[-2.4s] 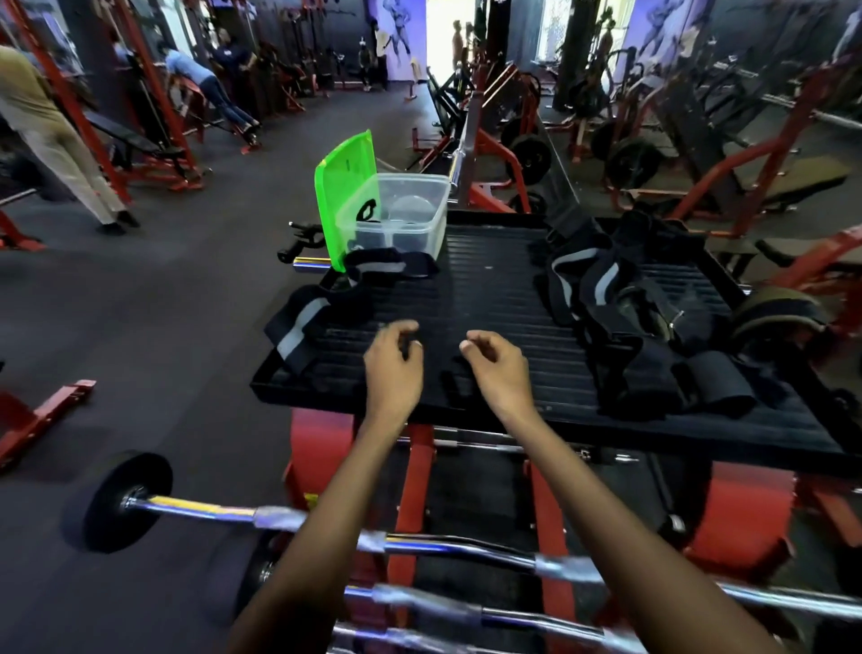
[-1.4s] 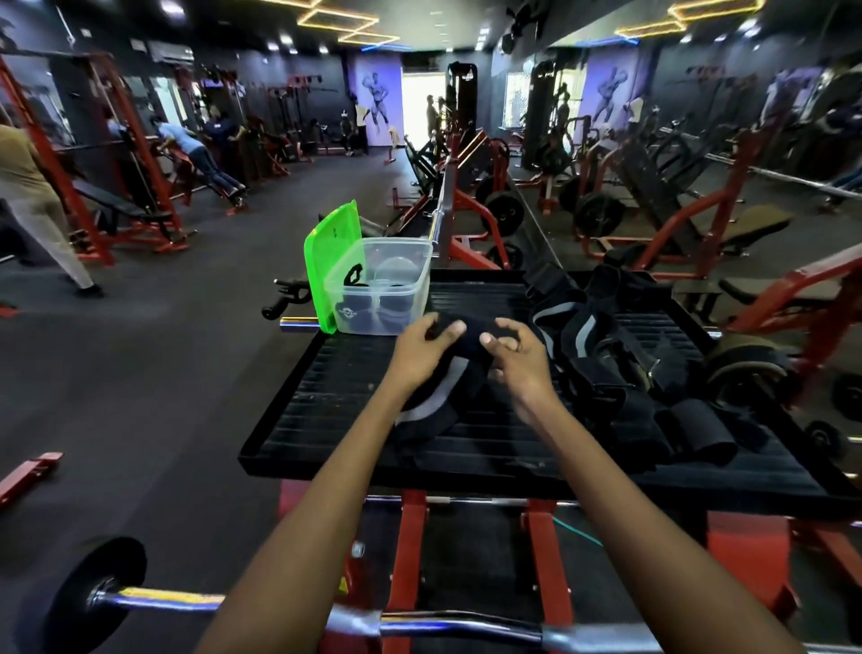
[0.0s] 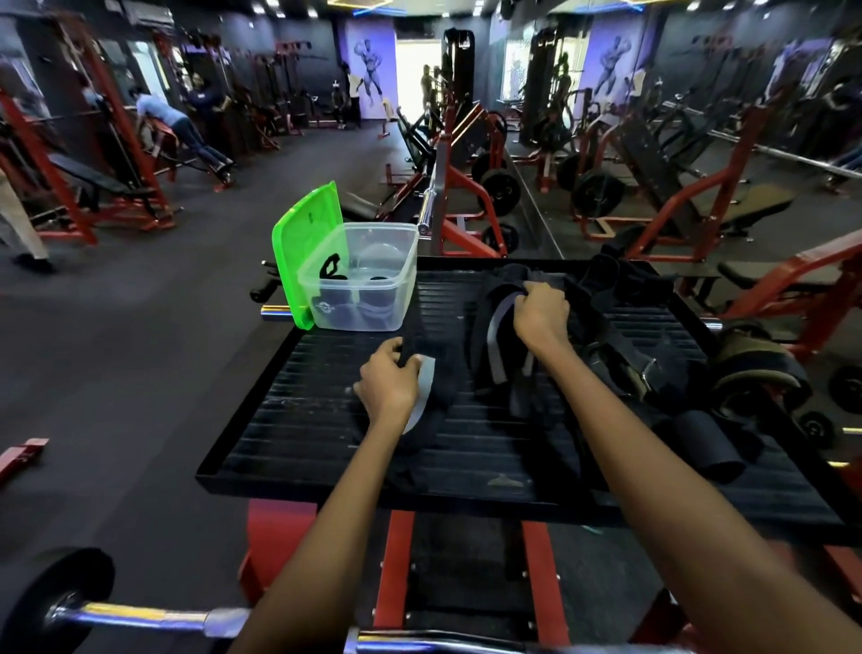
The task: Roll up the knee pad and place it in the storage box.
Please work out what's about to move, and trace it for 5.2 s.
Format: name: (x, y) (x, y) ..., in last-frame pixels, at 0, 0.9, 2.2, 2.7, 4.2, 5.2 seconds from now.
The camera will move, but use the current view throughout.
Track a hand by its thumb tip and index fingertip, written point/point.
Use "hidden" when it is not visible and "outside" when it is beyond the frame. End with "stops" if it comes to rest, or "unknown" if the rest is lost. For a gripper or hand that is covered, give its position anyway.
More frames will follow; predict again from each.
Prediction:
black wrap pad with grey stripe: (420, 391) (389, 416) (401, 405) (350, 406) stops
black wrap pad with grey stripe: (502, 330) (466, 393) (448, 408) (444, 407) (469, 404) (438, 361)
left hand: (414, 353)/(398, 339) (456, 347)/(445, 317) (391, 359)/(391, 345) (414, 410)/(445, 368) (422, 390)/(420, 376) (424, 330)/(426, 283)
right hand: (532, 294)/(529, 291) (485, 322)/(486, 324) (464, 366)/(478, 373) (477, 372)/(462, 364) (512, 386)/(486, 368) (464, 304)/(438, 290)

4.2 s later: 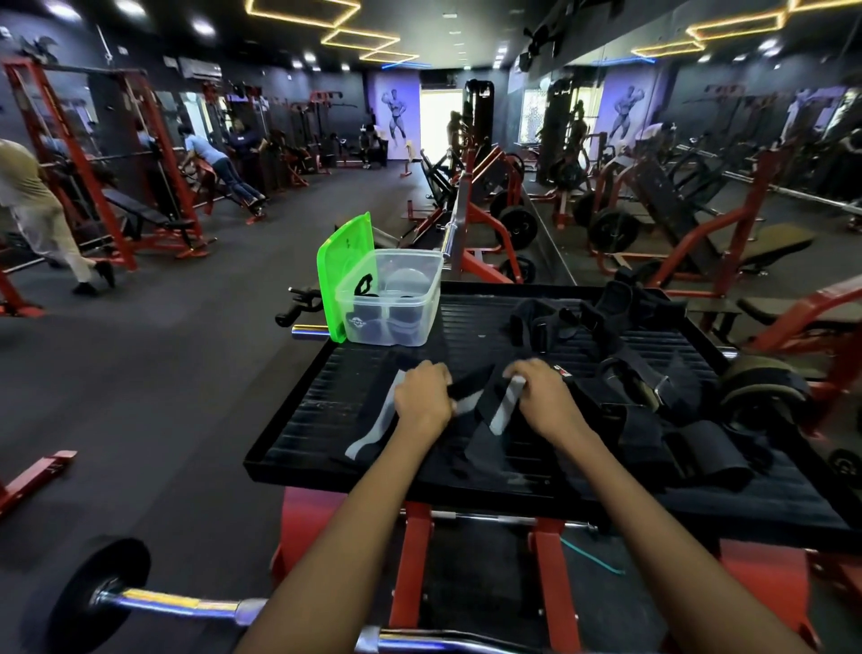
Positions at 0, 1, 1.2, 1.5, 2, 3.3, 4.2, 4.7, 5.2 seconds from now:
black wrap pad with grey stripe: (490, 407) (463, 366) (462, 366) (463, 367) (465, 390) (463, 391) (469, 400) (470, 400) (469, 393)
left hand: (447, 396)/(445, 383) (451, 339)/(453, 298) (456, 331)/(446, 306) (456, 329)/(448, 314) (454, 357)/(447, 347) (455, 344)/(449, 330) (462, 356)/(446, 339) (460, 356)/(453, 346) (454, 356)/(447, 345)
right hand: (530, 395)/(506, 378) (487, 317)/(464, 304) (477, 325)/(462, 305) (471, 335)/(464, 312) (474, 367)/(474, 349) (473, 351)/(472, 335) (471, 351)/(470, 340) stops

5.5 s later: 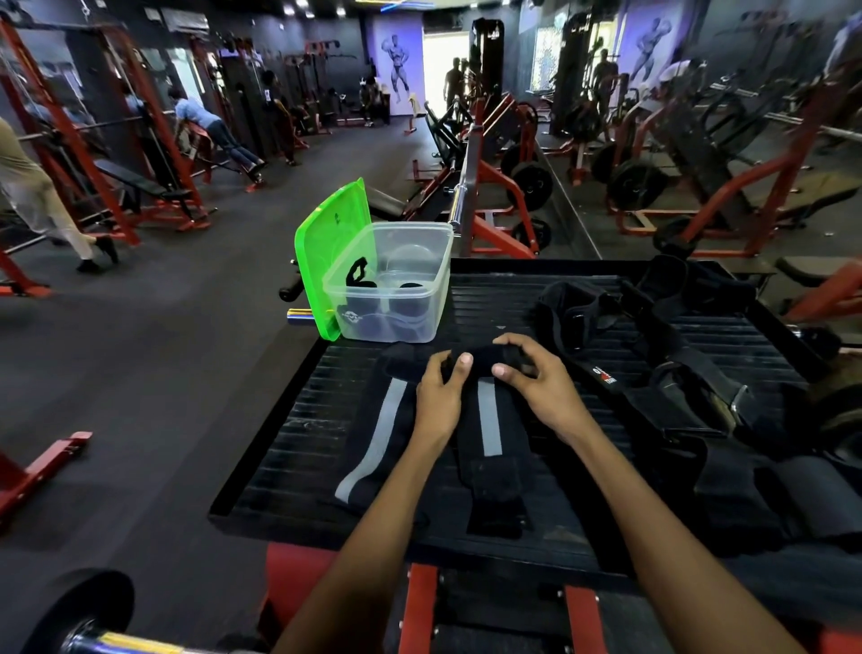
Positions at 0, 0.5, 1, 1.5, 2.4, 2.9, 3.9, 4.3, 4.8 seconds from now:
black wrap pad with grey stripe: (489, 405) (488, 399) (488, 393) (485, 374) (491, 360) (507, 373) (509, 370) (513, 375) (513, 376)
left hand: (467, 355)/(460, 351) (464, 357)/(460, 350) (470, 359)/(463, 350) (463, 356)/(464, 347) (478, 357)/(477, 337) (494, 377)/(495, 353) (468, 395)/(473, 375) (458, 410)/(466, 387) (390, 415)/(398, 383)
right hand: (493, 364)/(492, 344) (494, 366)/(493, 346) (496, 358)/(494, 347) (494, 367)/(491, 347) (502, 358)/(495, 349) (508, 356)/(515, 334) (490, 387)/(510, 344) (490, 392)/(513, 355) (491, 407)/(520, 358)

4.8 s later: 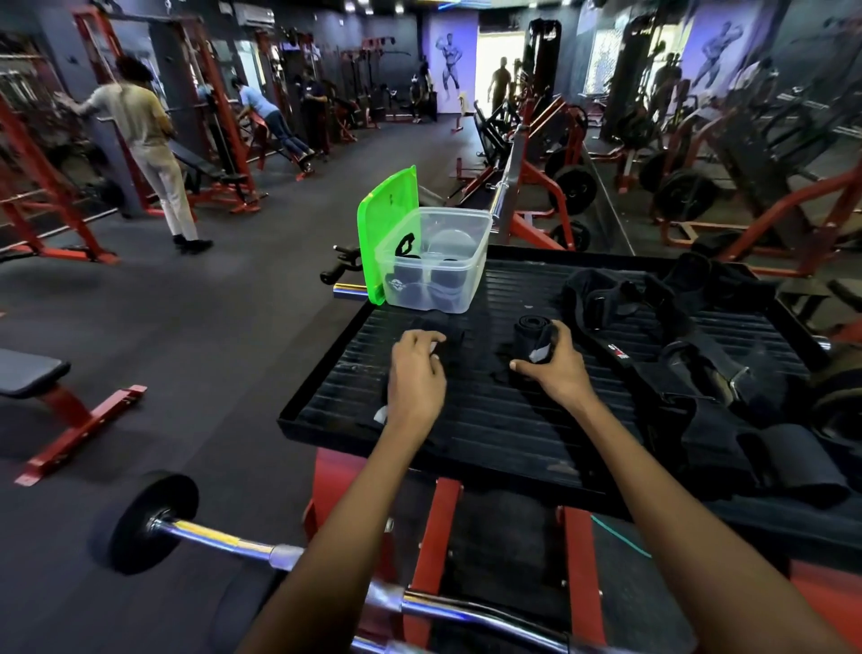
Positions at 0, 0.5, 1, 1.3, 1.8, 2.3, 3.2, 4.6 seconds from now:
black wrap pad with grey stripe: (420, 364) (428, 371) (449, 373) (458, 346) (462, 284) (458, 380) (446, 377) (447, 369)
left hand: (426, 360)/(434, 335) (416, 385)/(396, 358) (429, 361)/(443, 342) (431, 368)/(442, 320) (454, 263)/(446, 233) (439, 371)/(446, 341) (437, 329)/(433, 324) (435, 330)/(435, 321)
right hand: (512, 365)/(541, 327) (499, 388)/(551, 345) (493, 402)/(473, 353) (489, 344)/(464, 324) (495, 238)/(473, 217) (486, 339)/(467, 334) (454, 332)/(455, 320) (453, 328)/(453, 315)

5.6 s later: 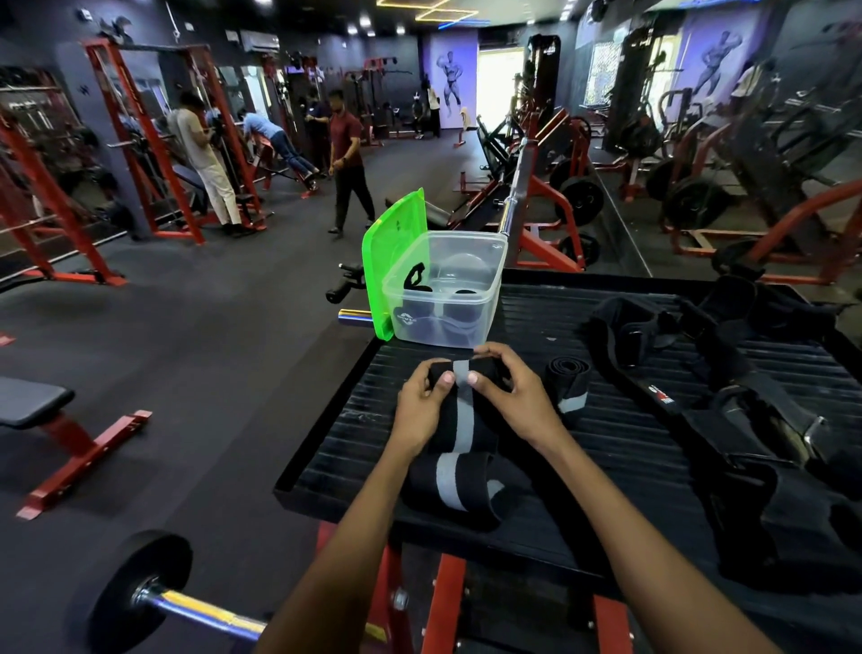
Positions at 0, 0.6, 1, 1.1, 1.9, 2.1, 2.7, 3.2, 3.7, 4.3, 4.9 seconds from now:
black wrap pad with grey stripe: (462, 418) (459, 412) (460, 409) (464, 407) (471, 397) (470, 397) (475, 393) (473, 384) (453, 367) (474, 370) (465, 379)
left hand: (450, 375)/(452, 367) (449, 378)/(445, 363) (449, 371)/(451, 365) (454, 374)/(448, 358) (450, 365)/(460, 361) (455, 372)/(453, 350) (459, 375)/(453, 352) (452, 372)/(453, 355) (431, 363)/(427, 346) (452, 391)/(454, 357) (459, 391)/(464, 360)
right hand: (470, 377)/(473, 357) (471, 380)/(475, 356) (473, 378)/(473, 354) (474, 374)/(477, 352) (484, 375)/(484, 351) (482, 362)/(481, 346) (485, 366)/(486, 350) (482, 382)/(490, 355) (495, 395)/(463, 376) (486, 365)/(488, 358) (479, 363)/(469, 357)

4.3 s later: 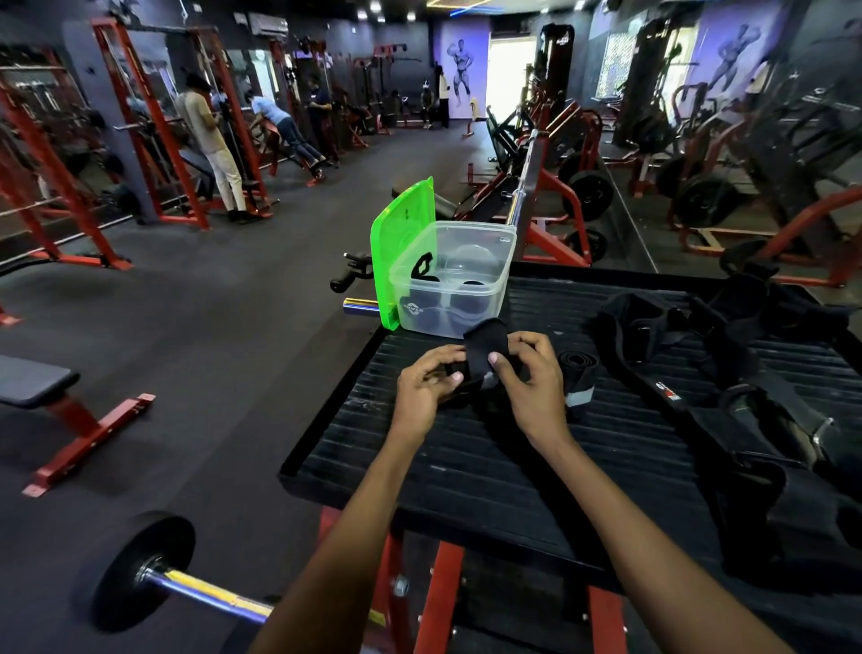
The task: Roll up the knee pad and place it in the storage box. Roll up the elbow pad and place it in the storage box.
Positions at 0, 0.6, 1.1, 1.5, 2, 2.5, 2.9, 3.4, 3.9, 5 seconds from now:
black wrap pad with grey stripe: (481, 361) (471, 370) (475, 379) (476, 370) (482, 364) (477, 311) (442, 209) (436, 270) (439, 280) (432, 282)
black wrap pad with grey stripe: (579, 380) (579, 380) (579, 380) (579, 380) (571, 372) (534, 301) (484, 215) (464, 275) (461, 276) (475, 288)
left hand: (458, 382)/(461, 348) (466, 382)/(471, 350) (483, 400)/(479, 355) (486, 395)/(468, 357) (501, 375)/(485, 351) (492, 313)/(475, 295) (455, 227)/(437, 195) (437, 269)/(433, 265) (443, 261)/(433, 247) (557, 417)/(562, 406)
right hand: (493, 356)/(495, 349) (486, 354)/(476, 348) (476, 368)/(485, 345) (521, 362)/(511, 335) (564, 402)/(571, 340) (511, 318)/(532, 274) (465, 236)/(490, 210) (459, 272)/(469, 274) (455, 264)/(464, 259) (583, 421)/(586, 406)

